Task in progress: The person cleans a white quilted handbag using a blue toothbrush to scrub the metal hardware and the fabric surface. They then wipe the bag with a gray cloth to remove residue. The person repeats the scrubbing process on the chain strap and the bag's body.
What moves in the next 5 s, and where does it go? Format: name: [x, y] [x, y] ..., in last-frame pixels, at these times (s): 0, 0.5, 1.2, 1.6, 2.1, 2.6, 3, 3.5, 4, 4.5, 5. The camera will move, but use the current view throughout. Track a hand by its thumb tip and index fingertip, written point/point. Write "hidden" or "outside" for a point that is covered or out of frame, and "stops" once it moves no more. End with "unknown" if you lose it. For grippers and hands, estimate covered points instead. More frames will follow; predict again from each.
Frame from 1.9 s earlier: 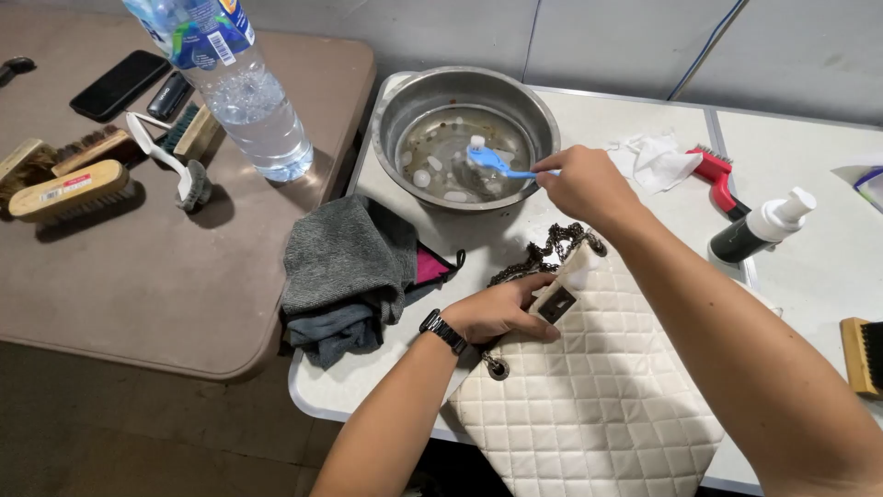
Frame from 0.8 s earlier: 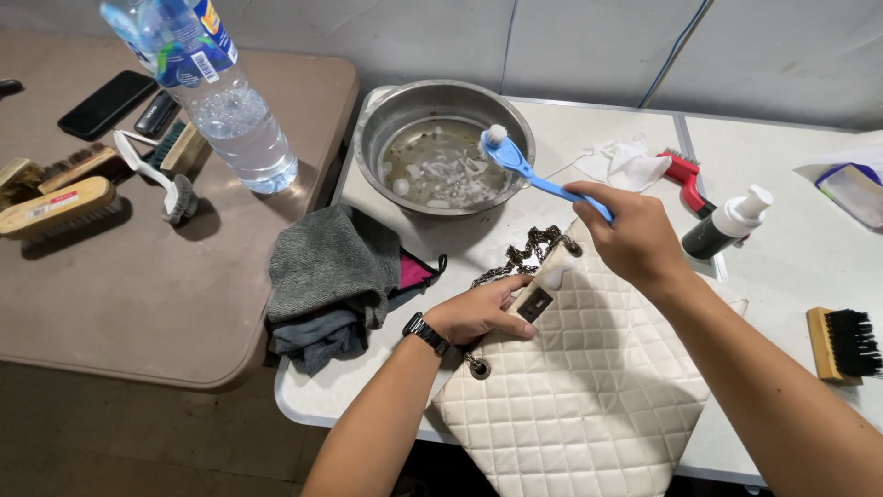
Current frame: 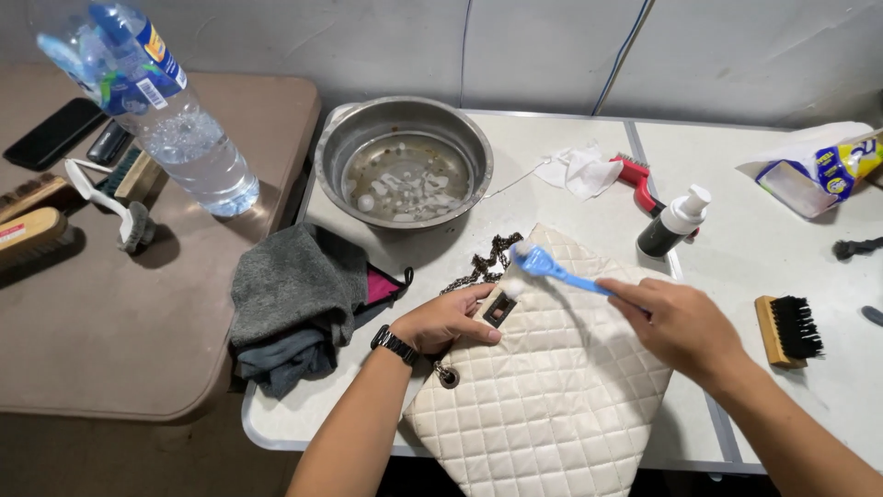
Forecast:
blue scrub brush with white bristles: [582, 283] [579, 275] [564, 302] [582, 280] [590, 295] [573, 295] [577, 297] [601, 314] [593, 309] [577, 320] [598, 319]
left hand: [499, 340]/[516, 304] [498, 340]/[515, 312] [499, 338]/[513, 310] [499, 340]/[499, 320] [497, 340]/[508, 316] [499, 348]/[520, 297] [496, 347]/[518, 309] [496, 348]/[520, 309] [501, 349]/[522, 301] [501, 349]/[520, 301] [496, 347]/[519, 309]
right hand: [616, 304]/[599, 282] [611, 293]/[596, 272] [599, 324]/[580, 301] [616, 300]/[601, 282] [622, 318]/[606, 293] [605, 313]/[592, 295] [613, 320]/[597, 297] [614, 327]/[585, 295] [610, 318]/[588, 296] [607, 335]/[580, 314] [614, 330]/[584, 302]

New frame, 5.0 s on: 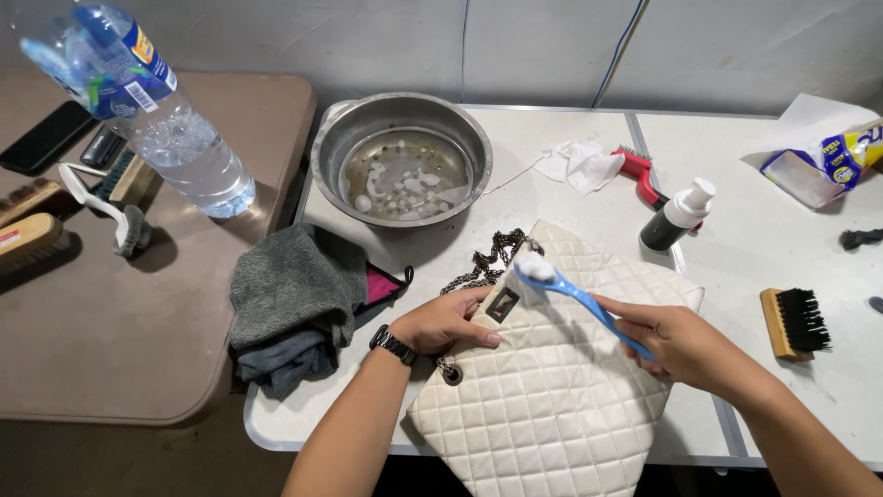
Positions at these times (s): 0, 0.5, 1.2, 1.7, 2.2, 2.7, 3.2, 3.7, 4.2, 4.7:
blue scrub brush with white bristles: [602, 315] [592, 308] [583, 313] [578, 311] [596, 313] [602, 312] [579, 317] [595, 320] [586, 313] [594, 319]
right hand: [618, 325]/[586, 298] [606, 319]/[576, 294] [607, 327]/[571, 302] [602, 323]/[567, 298] [618, 329]/[583, 301] [620, 326]/[590, 300] [604, 333]/[568, 310] [617, 333]/[586, 312] [607, 330]/[579, 302] [613, 334]/[585, 304]

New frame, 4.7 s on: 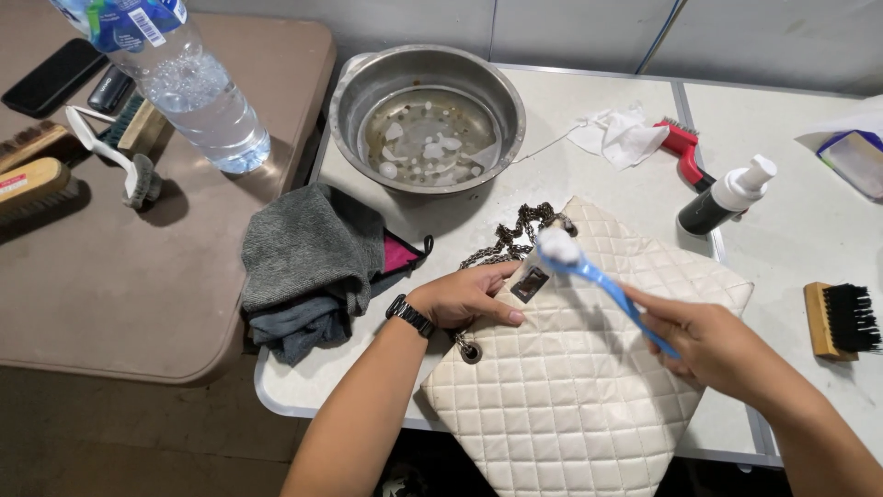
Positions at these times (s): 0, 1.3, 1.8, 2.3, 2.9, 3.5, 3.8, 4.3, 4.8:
blue scrub brush with white bristles: [624, 302] [640, 279] [638, 282] [637, 281] [638, 303] [633, 332] [644, 322] [647, 313] [630, 317]
right hand: [644, 319]/[615, 286] [651, 281]/[618, 252] [656, 293]/[615, 265] [655, 292]/[619, 259] [661, 315]/[635, 262] [662, 349]/[616, 313] [666, 334]/[623, 294] [664, 344]/[631, 289] [655, 353]/[615, 296]

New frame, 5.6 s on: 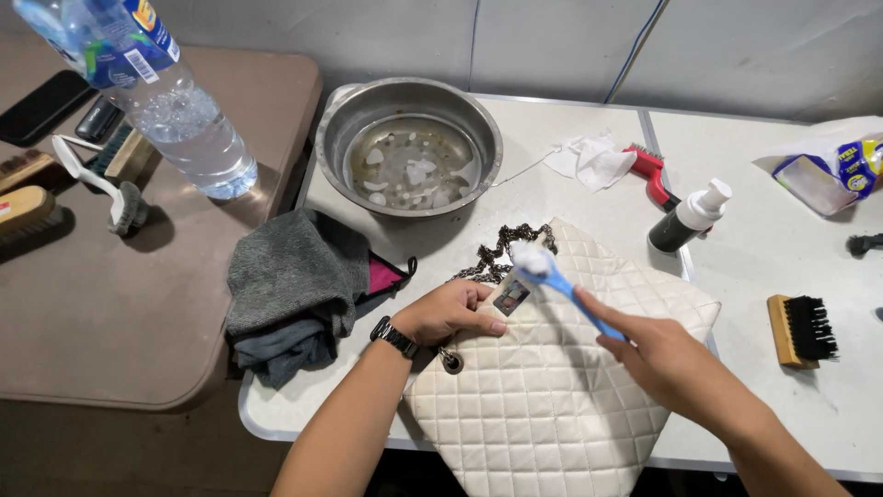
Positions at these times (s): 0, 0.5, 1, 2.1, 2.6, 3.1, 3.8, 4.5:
blue scrub brush with white bristles: [592, 316] [585, 319] [563, 340] [564, 342] [666, 253] [537, 230] [570, 233] [575, 243]
white quilted handbag with chain strap: [553, 373] [549, 371] [548, 372] [549, 370] [551, 370] [557, 368] [561, 352] [562, 352]
left hand: [503, 331]/[498, 324] [499, 335]/[485, 338] [492, 328]/[465, 328] [492, 327]/[461, 324] [481, 322]/[482, 320] [494, 321]/[491, 316] [499, 309]/[488, 316] [497, 313]/[494, 314]
right hand: [607, 342]/[574, 288] [598, 346]/[567, 295] [580, 367]/[545, 319] [580, 372]/[546, 317] [609, 271]/[613, 258] [505, 222]/[518, 263] [534, 225]/[531, 263] [536, 231]/[533, 267]

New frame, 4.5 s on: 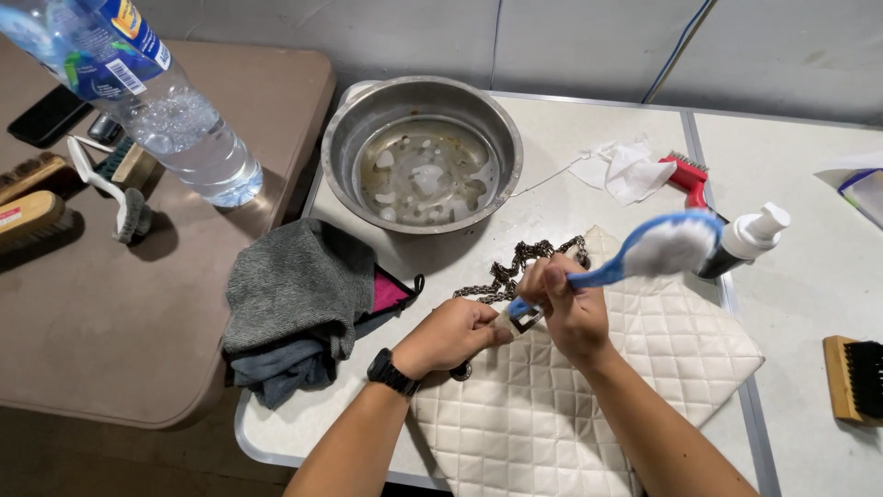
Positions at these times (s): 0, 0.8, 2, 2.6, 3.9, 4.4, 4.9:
blue scrub brush with white bristles: [596, 277] [617, 271] [593, 269] [577, 297] [571, 294] [575, 287] [587, 277]
right hand: [552, 263]/[547, 300] [574, 251]/[568, 289] [550, 267]/[563, 307] [536, 278]/[542, 303] [540, 282]/[553, 323] [541, 265]/[560, 302] [557, 254]/[566, 299]

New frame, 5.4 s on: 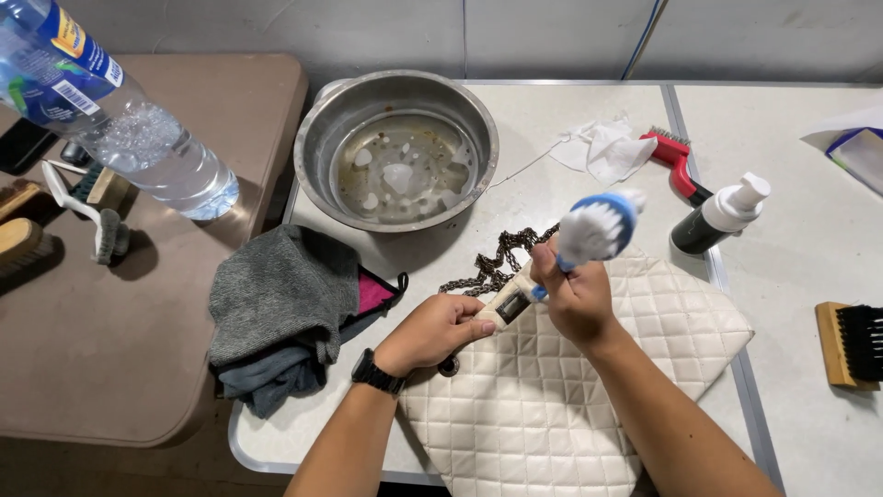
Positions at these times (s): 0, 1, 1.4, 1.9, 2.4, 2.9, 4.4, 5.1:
blue scrub brush with white bristles: [570, 257] [579, 266] [580, 253] [577, 261] [599, 263] [577, 226] [586, 306] [615, 338]
right hand: [540, 242]/[549, 287] [542, 244]/[551, 285] [543, 243]/[548, 284] [537, 248]/[544, 288] [546, 247]/[544, 288] [569, 247]/[574, 252] [609, 323]/[602, 297] [651, 359]/[641, 347]

